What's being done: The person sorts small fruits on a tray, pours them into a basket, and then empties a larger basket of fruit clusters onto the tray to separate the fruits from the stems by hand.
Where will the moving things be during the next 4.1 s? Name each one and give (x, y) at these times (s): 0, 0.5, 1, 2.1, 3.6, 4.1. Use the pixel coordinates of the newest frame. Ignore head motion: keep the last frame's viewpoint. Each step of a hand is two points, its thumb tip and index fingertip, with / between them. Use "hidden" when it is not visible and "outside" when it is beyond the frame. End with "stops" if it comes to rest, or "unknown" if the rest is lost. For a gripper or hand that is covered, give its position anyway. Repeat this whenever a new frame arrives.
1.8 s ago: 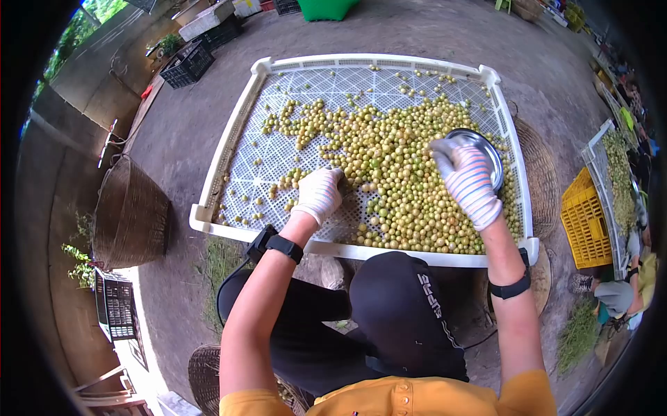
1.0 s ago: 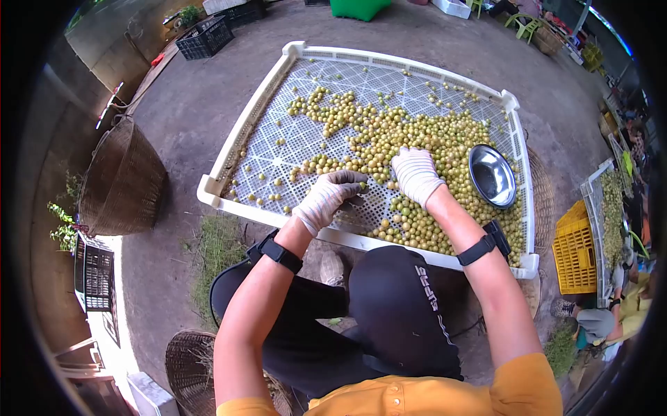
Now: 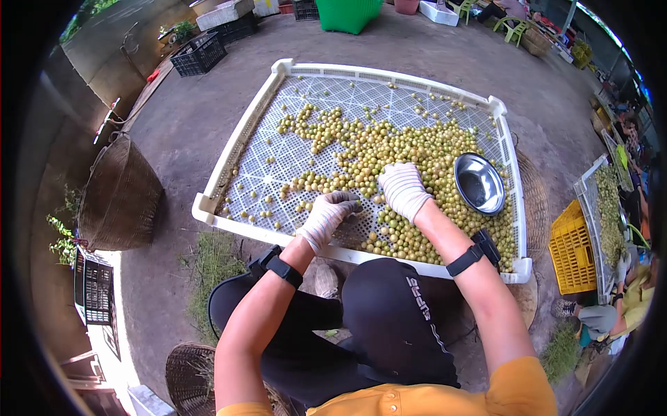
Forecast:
small steel bowl: (479, 184) (479, 184) (479, 184) (479, 184) (488, 128) (432, 148)
pile of loose yellow-green fruits: (401, 172) (401, 172) (401, 172) (401, 172) (401, 172) (434, 197)
left hand: (359, 203)/(359, 199) (360, 200)/(360, 198) (382, 198)/(381, 200) (435, 256)/(446, 215) (356, 157)/(343, 144) (401, 143)/(388, 142)
right hand: (387, 184)/(389, 184) (381, 186)/(382, 183) (393, 200)/(382, 194) (528, 291)/(530, 284) (496, 131)/(499, 112) (441, 171)/(452, 150)

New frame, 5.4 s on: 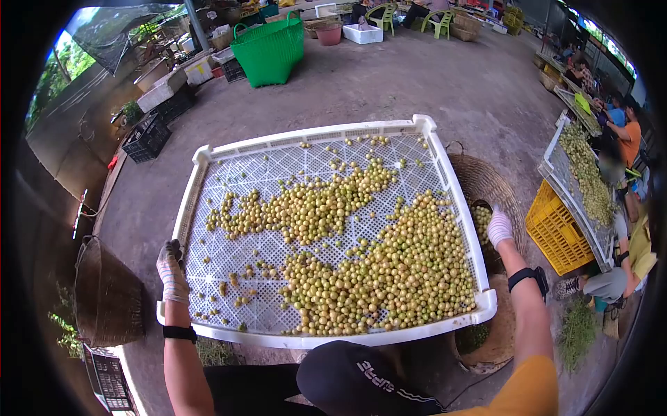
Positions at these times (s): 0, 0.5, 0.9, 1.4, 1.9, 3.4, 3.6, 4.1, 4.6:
white plastic mesh tray: (321, 231) (329, 229) (329, 229) (329, 229) (329, 229) (352, 218) (351, 223) (357, 240) (362, 205)
small steel bowl: (482, 222) (532, 266) (516, 328) (471, 316) (481, 314) stops
pile of loose yellow-green fruits: (354, 255) (354, 255) (354, 255) (354, 255) (354, 255) (455, 257) (462, 265) (469, 273) (490, 254)
left hand: (167, 242)/(175, 240) (140, 278)/(141, 276) (142, 289)/(144, 290) (118, 300)/(125, 298) (168, 308)/(180, 302) (95, 235)/(92, 221) (102, 241)/(98, 221) (85, 206)/(82, 169) (110, 114)/(111, 93)
right hand: (496, 220)/(496, 205) (538, 286)/(541, 273) (522, 343)/(528, 328) (481, 320)/(482, 318) (493, 276)/(480, 264) (539, 326)/(533, 303) (530, 329)/(523, 312) (519, 340)/(514, 318) (524, 314)/(516, 303)

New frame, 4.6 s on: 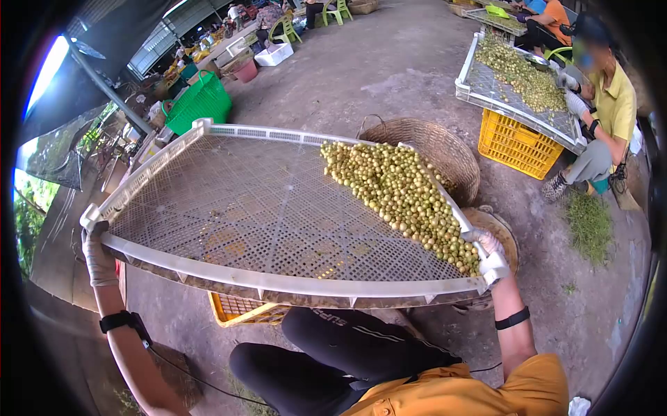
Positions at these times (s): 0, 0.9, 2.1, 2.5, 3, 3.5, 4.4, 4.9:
white plastic mesh tray: (290, 208) (299, 179) (275, 191) (278, 204) (265, 241) (246, 276) (220, 286) (220, 286)
pile of loose yellow-green fruits: (401, 198) (414, 180) (432, 177) stops
left hand: (101, 224)/(96, 212) (113, 120)/(109, 116) (67, 132)/(67, 125) (53, 184)/(55, 174) (69, 256)/(64, 237) (200, 348)/(194, 347) outside outside
right hand: (468, 235)/(458, 229) (458, 233)/(451, 236) (448, 252)/(440, 254) (463, 248)/(452, 251) (448, 254)/(439, 248) (398, 197)/(388, 192) (205, 415)/(199, 409) outside

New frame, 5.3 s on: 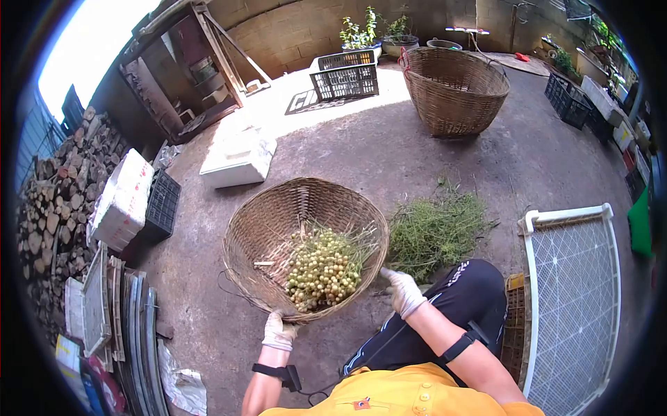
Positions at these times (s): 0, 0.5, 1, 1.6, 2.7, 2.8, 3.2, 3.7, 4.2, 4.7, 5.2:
round wicker basket: (305, 250) (297, 230) (545, 172) (608, 229) (628, 304) (628, 302) hidden hidden hidden hidden hidden
bunch of fruit clusters on stems: (325, 270) (317, 253) (524, 209) (577, 258) (588, 336) (590, 335) (598, 325) (585, 330) stops
left hand: (286, 309)/(289, 304) (266, 336)/(270, 332) (478, 264)/(480, 257) (551, 289)/(560, 253) (587, 291)/(599, 279) (587, 293)/(600, 280) (593, 282)/(604, 268) (591, 266)/(599, 252) (628, 224)/(629, 214) (644, 217)/(646, 205) (628, 203)/(630, 191)
right hand: (380, 268)/(391, 272) (374, 285)/(376, 278) (541, 281)/(547, 268) (581, 261)/(605, 233) unknown

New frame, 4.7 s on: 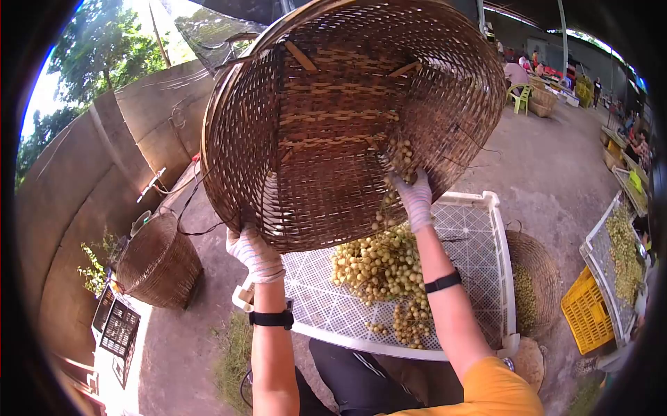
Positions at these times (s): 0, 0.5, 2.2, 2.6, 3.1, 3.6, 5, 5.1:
round wicker basket: (349, 123) (326, 138) outside outside stops
left hand: (249, 208)/(241, 199) (234, 225)/(226, 217) outside outside (300, 333)/(303, 318) (377, 350)/(379, 346) (383, 346)/(384, 340) (386, 338)/(386, 331)
right hand: (392, 176)/(409, 166) (396, 179)/(399, 175) (403, 274)/(400, 268) (433, 304)/(448, 303) (417, 313)/(429, 303) (403, 308)/(420, 300) (426, 297)/(427, 290) (429, 301)/(428, 294)

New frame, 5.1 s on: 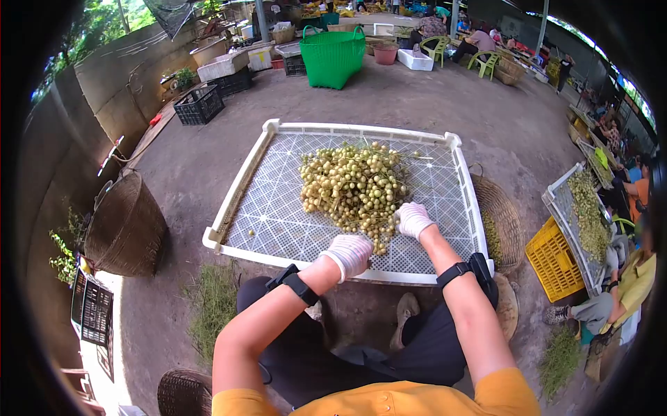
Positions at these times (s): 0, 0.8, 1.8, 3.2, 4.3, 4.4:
left hand: (363, 260)/(362, 253) (389, 221)/(389, 215) (384, 202)/(385, 195) (390, 204)/(392, 201) stops
right hand: (401, 225)/(398, 220) (426, 209)/(427, 206) (388, 220)/(394, 220) (392, 220)/(399, 222) (384, 224)/(383, 218) (389, 230)/(389, 222)

